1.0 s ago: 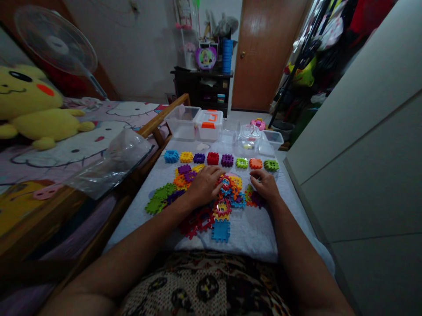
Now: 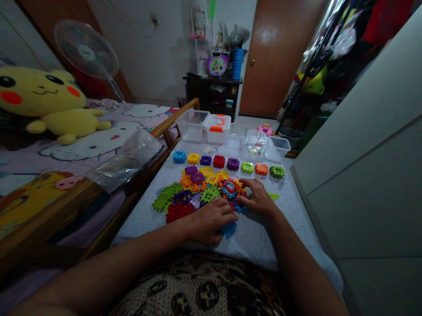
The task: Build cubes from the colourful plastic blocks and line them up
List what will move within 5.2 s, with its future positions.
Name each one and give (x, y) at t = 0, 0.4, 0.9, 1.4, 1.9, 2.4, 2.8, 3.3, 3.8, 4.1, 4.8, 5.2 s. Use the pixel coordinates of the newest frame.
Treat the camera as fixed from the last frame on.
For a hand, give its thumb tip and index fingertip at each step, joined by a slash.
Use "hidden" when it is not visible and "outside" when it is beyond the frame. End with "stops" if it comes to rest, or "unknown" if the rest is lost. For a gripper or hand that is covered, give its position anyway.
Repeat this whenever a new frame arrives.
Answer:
blue square tile: (229, 228) (222, 201) (207, 181) (204, 183) (202, 186) (202, 183) (215, 181) (226, 187) (228, 188) (229, 189) (188, 155) (180, 154)
left hand: (222, 236)/(236, 223) (218, 209)/(232, 195) (202, 187)/(212, 172) (201, 184)/(207, 182) (200, 193)/(205, 178) (201, 189)/(207, 173) (217, 188)/(222, 173) (227, 195)/(229, 176) (227, 195)/(231, 176) (227, 196)/(234, 177) (190, 164)/(194, 148) (174, 158)/(183, 149)
right hand: (238, 198)/(238, 184) (243, 188)/(239, 182) (234, 189)/(233, 185) (245, 187)/(247, 189) (231, 194)/(233, 187) (238, 185)/(240, 186) (232, 189)/(231, 187) (250, 181)/(247, 179) (251, 182)/(248, 179) stops

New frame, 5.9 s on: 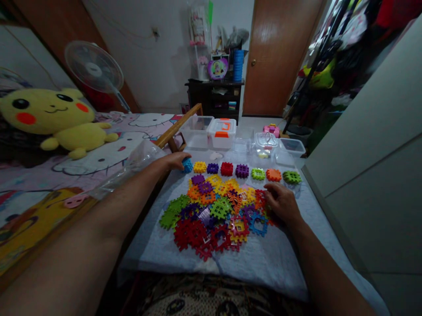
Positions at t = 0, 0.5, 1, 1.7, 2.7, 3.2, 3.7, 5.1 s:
blue hollow gear piece: (258, 224) (258, 224) (258, 224) (263, 232) (225, 192) (197, 183) (190, 189) (186, 163)
left hand: (182, 169)/(191, 158) (182, 170)/(191, 158) (231, 200)/(242, 195) (262, 228)/(263, 228) (223, 199)/(233, 184) (192, 189)/(199, 183) (194, 197)/(197, 186) (186, 167)/(190, 153)

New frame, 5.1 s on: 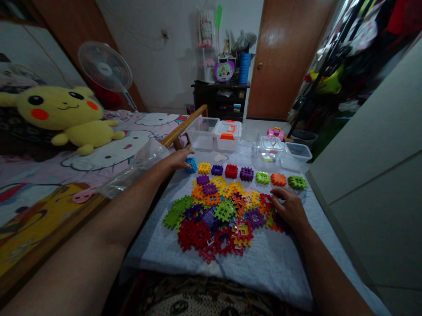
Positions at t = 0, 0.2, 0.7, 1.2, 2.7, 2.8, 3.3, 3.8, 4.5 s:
purple square tile: (203, 180) (203, 180) (204, 179) (202, 179) (210, 185) (210, 185) (210, 187) (219, 189) (232, 194)
left hand: (191, 167)/(195, 154) (197, 167)/(199, 161) (201, 184)/(203, 180) (200, 183)/(201, 176) (215, 194)/(209, 184) (214, 193)/(209, 185) (212, 196)/(211, 183) (216, 197)/(221, 177) (228, 204)/(236, 176)
right hand: (273, 196)/(270, 195) (272, 196)/(270, 196) (271, 196)/(270, 196) (271, 196)/(270, 196) (273, 197)/(270, 196) (272, 196)/(270, 196) (273, 197)/(270, 196) (269, 197)/(265, 197) (234, 204)/(231, 189)

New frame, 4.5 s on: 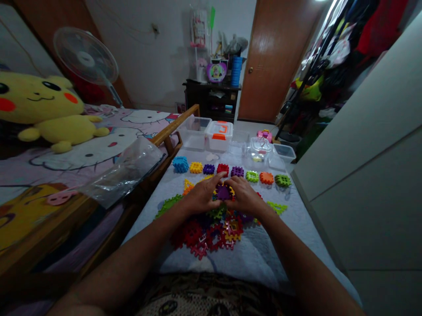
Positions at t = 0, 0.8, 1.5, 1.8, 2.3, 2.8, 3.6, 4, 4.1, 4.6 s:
purple square tile: (224, 192) (238, 171) stops
left hand: (220, 202)/(227, 175) (192, 187)/(190, 181) (188, 187)/(187, 180) (198, 183)/(202, 178) (207, 180)/(204, 180) (204, 181)/(204, 178) (203, 183)/(204, 181) (204, 184)/(207, 184) (205, 184)/(207, 184) (200, 186)/(203, 184)
right hand: (226, 202)/(223, 187) (239, 175)/(240, 169) (252, 193)/(248, 191) stops

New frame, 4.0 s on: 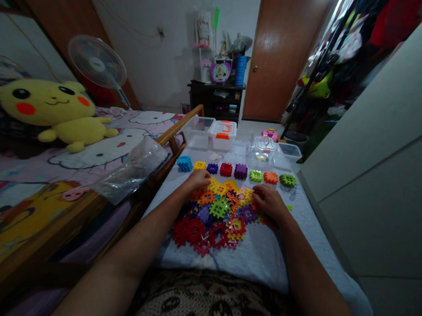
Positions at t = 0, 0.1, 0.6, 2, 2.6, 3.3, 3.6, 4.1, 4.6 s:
yellow square tile: (212, 183) (212, 183) (206, 183) (208, 185) (209, 181) (203, 164) stops
left hand: (207, 183)/(210, 183) (208, 183)/(211, 183) (204, 185)/(207, 183) (205, 191)/(205, 186) (205, 188)/(206, 179) (199, 170)/(202, 161) (198, 174)/(202, 162) (197, 173)/(202, 164) (215, 190)/(223, 183)

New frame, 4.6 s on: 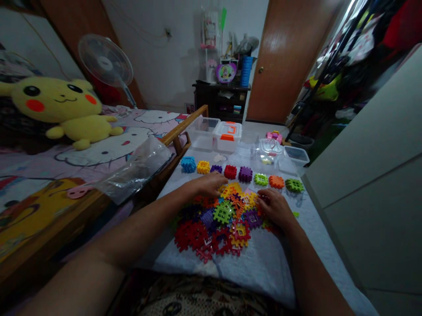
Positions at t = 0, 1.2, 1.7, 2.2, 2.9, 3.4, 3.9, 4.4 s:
yellow square tile: (225, 190) (216, 187) hidden hidden (215, 188) stops
yellow toothed tile: (235, 189) (235, 189) (238, 188) (239, 186) (216, 184) (216, 184) hidden hidden
left hand: (219, 193)/(227, 186) (216, 185)/(222, 184) (233, 189)/(234, 185) (233, 185)/(235, 185) (209, 190)/(213, 187) (208, 189)/(217, 184) (209, 193)/(216, 185) (212, 194)/(215, 187)

